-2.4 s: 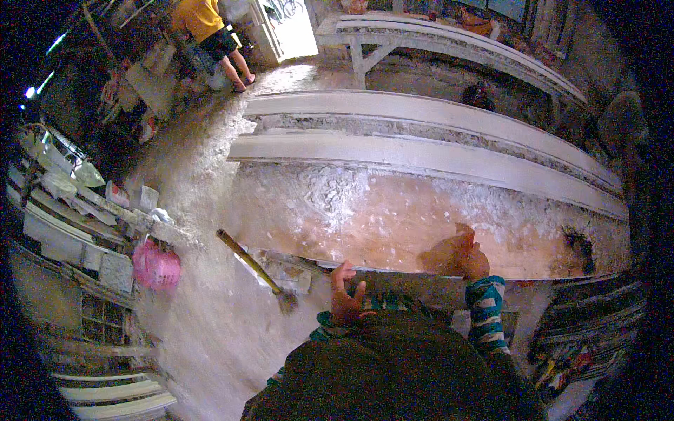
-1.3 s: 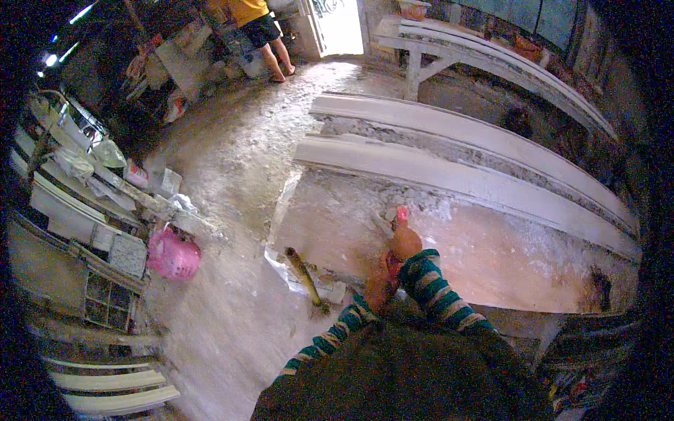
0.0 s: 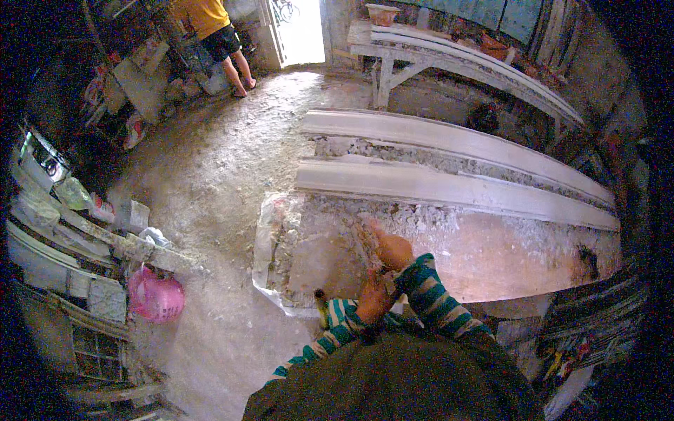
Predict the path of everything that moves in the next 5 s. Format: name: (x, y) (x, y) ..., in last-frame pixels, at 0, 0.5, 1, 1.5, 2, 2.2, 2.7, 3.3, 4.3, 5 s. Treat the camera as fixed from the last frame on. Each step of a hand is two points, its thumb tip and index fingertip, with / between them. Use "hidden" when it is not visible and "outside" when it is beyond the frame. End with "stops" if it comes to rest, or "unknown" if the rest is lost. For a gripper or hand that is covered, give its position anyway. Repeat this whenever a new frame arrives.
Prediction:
red plastic scraper: (381, 249) (380, 247) (375, 239) (317, 228) (355, 238) (321, 231) (350, 251) (333, 254) (344, 239) (309, 230)
left hand: (401, 287)/(391, 268) (379, 280)/(373, 269) (382, 286)/(376, 267) (326, 264)/(318, 244) (341, 271)/(329, 252) (333, 268)/(317, 249) (310, 269)/(298, 258) (312, 279)/(302, 258) (300, 274)/(298, 269) (304, 252)/(296, 238)
right hand: (382, 248)/(379, 229) (365, 244)/(372, 238) (371, 243)/(374, 226) (315, 226)/(320, 223) (345, 247)/(349, 216) (316, 242)/(316, 221) (343, 247)/(338, 231) (333, 257)/(332, 257) (348, 240)/(348, 241) (306, 243)/(303, 243)

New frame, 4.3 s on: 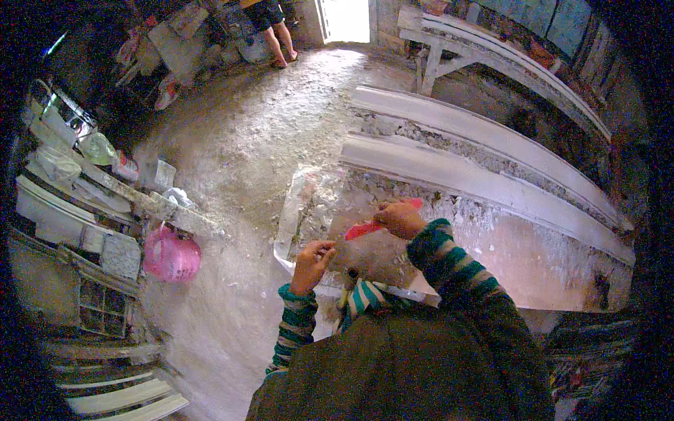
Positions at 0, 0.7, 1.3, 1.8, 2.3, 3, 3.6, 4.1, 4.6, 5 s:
red plastic scraper: (381, 220) (347, 206) (335, 210) (344, 210) (460, 265) (479, 251) (474, 232) (471, 229) (471, 235) (471, 236)
left hand: (333, 251)/(331, 244) (340, 228)/(333, 213) (312, 233)/(308, 230) (318, 226)/(316, 220) (406, 259)/(407, 247) (473, 292)/(483, 253) (489, 275)/(484, 234) (489, 280)/(485, 253) (470, 254)/(474, 233) (458, 266)/(468, 252)
right hand: (385, 222)/(385, 223) (341, 219)/(338, 218) (328, 218)/(329, 218) (340, 216)/(338, 215) (457, 260)/(465, 247) (476, 258)/(476, 242) (466, 241)/(463, 230) (466, 230)/(462, 222) (459, 238)/(456, 228) (468, 235)/(468, 224)

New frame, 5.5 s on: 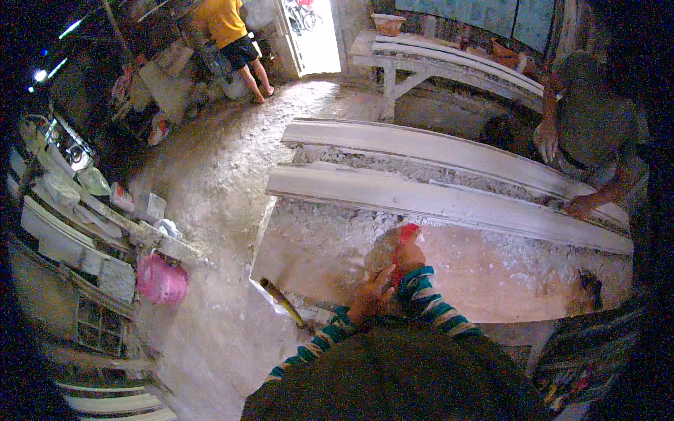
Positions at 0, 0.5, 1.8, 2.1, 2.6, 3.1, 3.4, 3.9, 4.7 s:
red plastic scraper: (403, 250) (377, 250) (402, 248) (399, 244) (406, 253) (412, 272) (418, 262) (404, 263) (419, 252)
left hand: (390, 289)/(391, 266) (387, 289)/(385, 266) (415, 301)/(405, 259) (415, 290)/(405, 250) (412, 294)/(414, 257) (415, 308)/(418, 272) (414, 291)/(403, 259) (402, 289)/(399, 269) (390, 284)/(391, 278)
right hand: (399, 241)/(405, 241) (386, 245)/(392, 246) (395, 252)/(402, 237) (395, 248)/(399, 238) (401, 255)/(405, 244) (407, 272)/(406, 260) (410, 262)/(427, 237) (406, 259)/(409, 248) (408, 261)/(409, 250)

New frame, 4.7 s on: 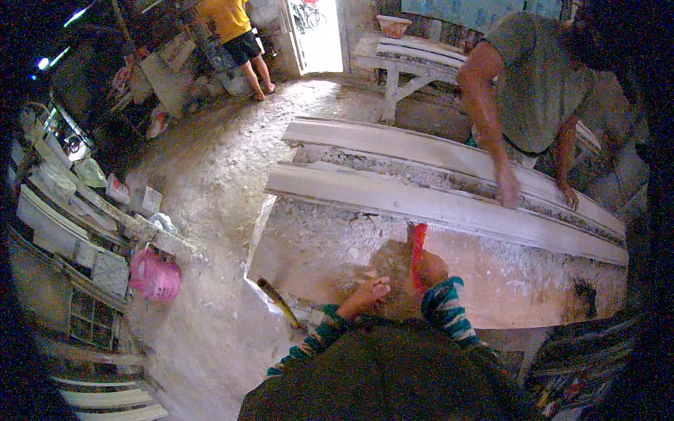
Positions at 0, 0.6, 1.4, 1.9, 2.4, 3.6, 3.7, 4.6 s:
red plastic scraper: (417, 256) (416, 251) (400, 244) (394, 257) (426, 240) (391, 259) (395, 258) (420, 270)
left hand: (388, 288)/(388, 281) (346, 303)/(344, 294) (359, 296)/(357, 284) (360, 296)/(356, 281) (353, 298)/(348, 284) (363, 297)/(361, 282) (366, 299)/(365, 284) (362, 307)/(362, 290)
right hand: (406, 265)/(407, 253) (422, 251)/(418, 240) (399, 260)/(404, 256) (395, 265)/(397, 257) (428, 251)/(430, 247) (389, 259)/(399, 238) (395, 260)/(407, 238) (422, 272)/(437, 251)

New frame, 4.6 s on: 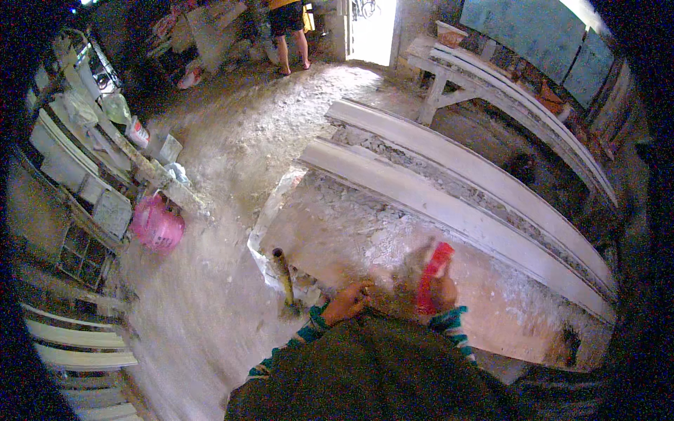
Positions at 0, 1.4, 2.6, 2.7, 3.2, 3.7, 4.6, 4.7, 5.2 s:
red plastic scraper: (431, 276) (362, 267) (414, 273) (414, 281) (415, 296) (416, 297) (400, 297) (400, 302) (396, 304)
left hand: (368, 299)/(372, 282) (351, 282)/(355, 274) (426, 290)/(415, 277) (426, 297)/(416, 286) (420, 316)/(415, 295) (422, 313)/(415, 294) (411, 320)/(403, 299) (409, 327)/(399, 305) (403, 328)/(396, 308)
right hand: (432, 278)/(450, 261) (368, 269)/(379, 255) (404, 298)/(411, 283) (406, 303)/(412, 287) (411, 313)/(412, 304) (412, 312)/(414, 303) (401, 311)/(401, 293) (399, 320)/(398, 303) (396, 319)/(396, 300)

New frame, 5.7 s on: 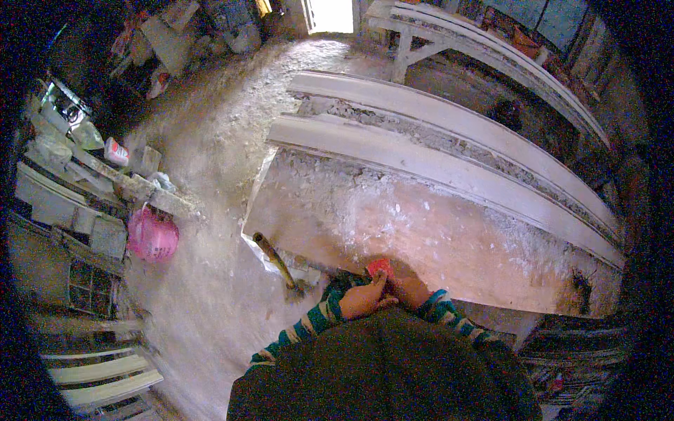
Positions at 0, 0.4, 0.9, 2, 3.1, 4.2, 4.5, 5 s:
red plastic scraper: (380, 272) (369, 265) (369, 271) (364, 255) (361, 242) (388, 241) (376, 228) (369, 218)
left hand: (394, 299)/(381, 271) (381, 292)/(372, 267) (382, 297)/(374, 269) (378, 281)/(363, 255) (372, 272)/(368, 247) (388, 264)/(372, 241) (374, 247)/(363, 228) (369, 239)/(353, 223)
right hand: (381, 273)/(373, 264) (367, 268)/(359, 260) (365, 267)/(356, 264) (363, 266)/(356, 249) (359, 256)/(358, 241) (384, 264)/(373, 241) (369, 247)/(359, 225) (354, 235)/(343, 219)

